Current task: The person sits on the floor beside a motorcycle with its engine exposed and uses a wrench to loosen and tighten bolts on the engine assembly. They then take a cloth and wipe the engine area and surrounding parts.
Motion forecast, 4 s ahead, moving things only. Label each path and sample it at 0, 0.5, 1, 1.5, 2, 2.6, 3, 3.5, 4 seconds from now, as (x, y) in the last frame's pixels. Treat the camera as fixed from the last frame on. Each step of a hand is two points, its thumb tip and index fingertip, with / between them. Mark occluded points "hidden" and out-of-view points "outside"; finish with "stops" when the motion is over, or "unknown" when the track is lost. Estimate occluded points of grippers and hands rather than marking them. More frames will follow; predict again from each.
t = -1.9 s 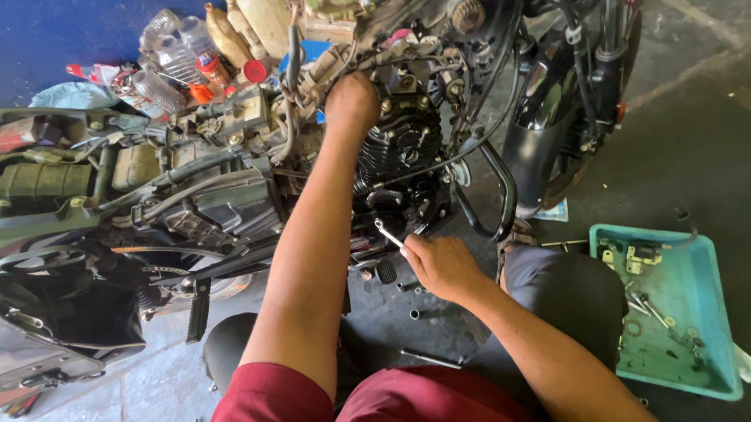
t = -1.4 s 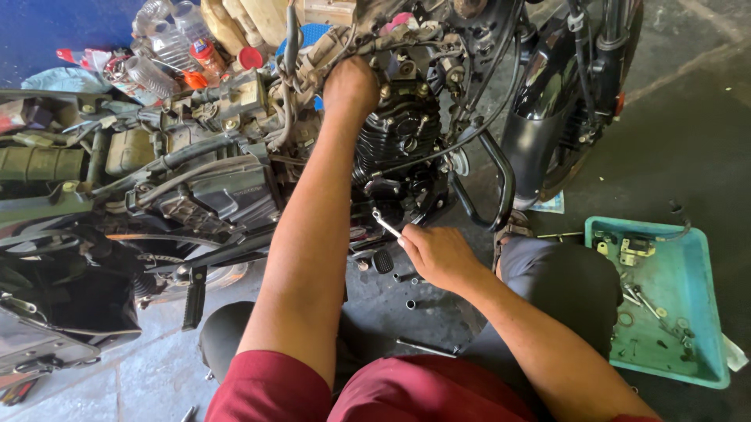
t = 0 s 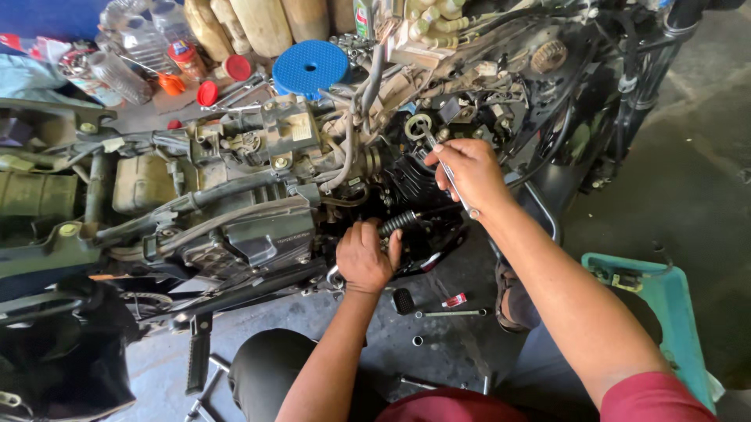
silver ring wrench: (448, 173) (459, 171) (464, 171) (452, 175) (453, 177) (443, 184) (462, 163) (478, 228) (481, 244)
left hand: (397, 230)/(377, 221) (400, 230)/(379, 222) (401, 232)/(381, 224) (401, 230)/(382, 224) (411, 228)/(381, 231) (408, 236)/(378, 234) (404, 222)/(384, 212) (419, 120)/(405, 115) (413, 111)/(395, 110)
right hand: (437, 148)/(429, 166) (443, 144)/(438, 164) (444, 145)/(440, 166) (440, 146)/(433, 167) (441, 147)/(435, 164) (434, 157)/(430, 173) (457, 139)/(447, 160) (483, 238)/(478, 247) (487, 255)/(489, 259)

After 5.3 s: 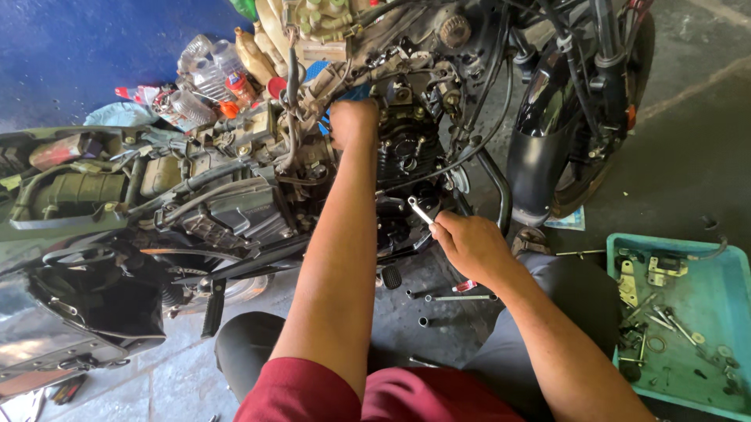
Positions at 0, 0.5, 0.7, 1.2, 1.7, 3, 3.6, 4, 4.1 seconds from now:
silver ring wrench: (428, 219) (429, 224) (435, 221) (440, 220) (440, 213) (402, 148) stops
left hand: (369, 100)/(345, 108) (370, 101)/(346, 110) (367, 101)/(343, 108) (366, 100)/(343, 107) (374, 105)/(361, 107) (367, 213)/(352, 206) (371, 212)/(351, 205) stops
right hand: (433, 227)/(444, 232) (434, 231)/(446, 236) (440, 231)/(451, 235) (444, 228)/(455, 233) (443, 220)/(447, 228) (390, 125)/(381, 139) (388, 125)/(384, 139) stops

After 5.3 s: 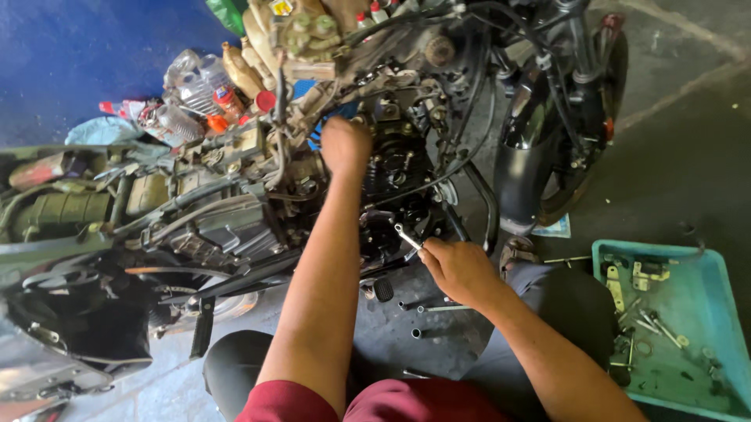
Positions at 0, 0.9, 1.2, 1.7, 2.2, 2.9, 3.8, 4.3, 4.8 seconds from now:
silver ring wrench: (415, 244) (424, 247) (418, 255) (420, 261) (422, 261) (428, 255) (427, 128) (423, 136) (423, 135)
left hand: (357, 112)/(343, 120) (415, 127)/(413, 126) (429, 117)/(422, 116) (434, 104)/(425, 97) (430, 114)/(422, 110) (433, 114)/(425, 112) (273, 296)/(268, 293) (337, 290)/(335, 287) (346, 297)/(345, 295)
right hand: (420, 252)/(431, 258) (431, 257)/(440, 260) (424, 262)/(434, 265) (427, 268)/(437, 272) (429, 267)/(440, 271) (434, 261)/(443, 265) (438, 149)/(431, 126) (434, 152)/(422, 135) (446, 164)/(429, 133)

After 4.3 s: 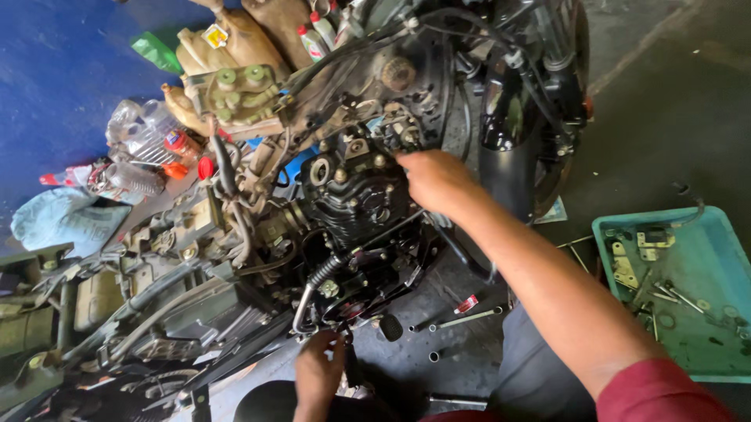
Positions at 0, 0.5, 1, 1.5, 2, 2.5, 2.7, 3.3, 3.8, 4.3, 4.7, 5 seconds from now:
left hand: (339, 340)/(336, 337) (351, 344)/(349, 342) (358, 344)/(355, 342) (355, 355)/(352, 352) (362, 353)/(357, 352) (380, 361)/(371, 360) (381, 360)/(371, 360) (372, 368)/(364, 368) (375, 368)/(367, 366) (375, 367)/(367, 364) (398, 362)/(392, 355) (411, 281)/(410, 270)
right hand: (412, 173)/(395, 156) (428, 183)/(402, 152) (425, 187)/(409, 158) (422, 171)/(410, 151) (412, 176)/(413, 177) (423, 178)/(422, 174) (427, 178)/(419, 171) (429, 181)/(416, 157) (418, 183)/(416, 180) (423, 182)/(411, 153) (416, 176)/(414, 176) (423, 176)/(406, 158)

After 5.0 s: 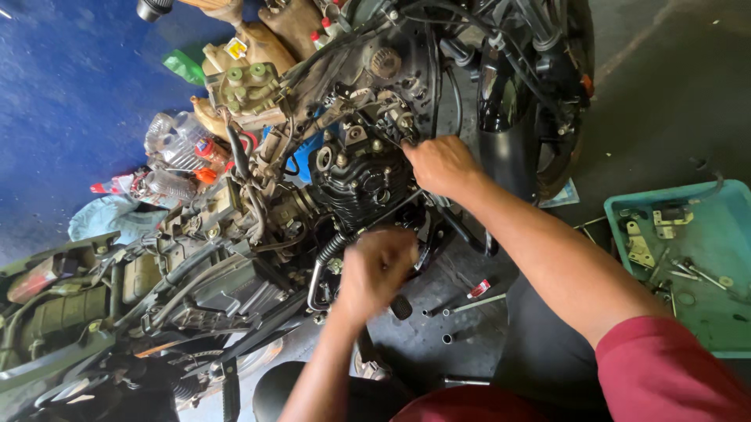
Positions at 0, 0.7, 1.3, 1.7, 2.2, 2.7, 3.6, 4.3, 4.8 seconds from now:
silver ring wrench: (400, 140) (431, 154) (443, 158) (430, 159) (396, 314) (425, 318) (423, 318) (419, 318) (387, 277)
left hand: (408, 251)/(407, 241) (398, 114)/(392, 116) (398, 109)/(390, 105) (404, 149)/(394, 150) (399, 292)/(418, 306) (430, 304)/(442, 319) (427, 313)/(440, 325) (425, 315)/(437, 326) (390, 265)/(411, 289)
right hand: (422, 159)/(406, 144) (443, 179)/(437, 156) (452, 176)/(443, 159) (434, 183)/(433, 170) (394, 127)/(393, 128) (401, 133)/(397, 136) (406, 134)/(393, 133) (409, 131)/(395, 131) (395, 195)/(394, 189)

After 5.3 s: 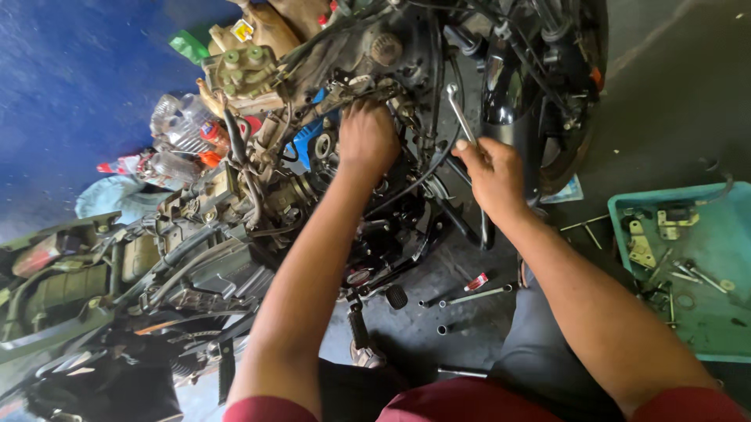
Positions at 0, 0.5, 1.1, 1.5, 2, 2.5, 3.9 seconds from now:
silver ring wrench: (467, 130) (460, 146) (467, 145) (462, 144) (453, 146) (455, 146) (463, 144)
left hand: (392, 117)/(387, 116) (398, 109)/(398, 111) (399, 97)/(394, 97) (401, 99)/(400, 103) (403, 102)/(405, 108) (404, 103)/(406, 109) (404, 99)/(399, 100)
right hand: (456, 146)/(454, 157) (455, 162)/(463, 174) (460, 165)/(459, 171) (456, 165)/(454, 169) (447, 165)/(449, 171) (449, 164)/(451, 170) (457, 163)/(460, 169)

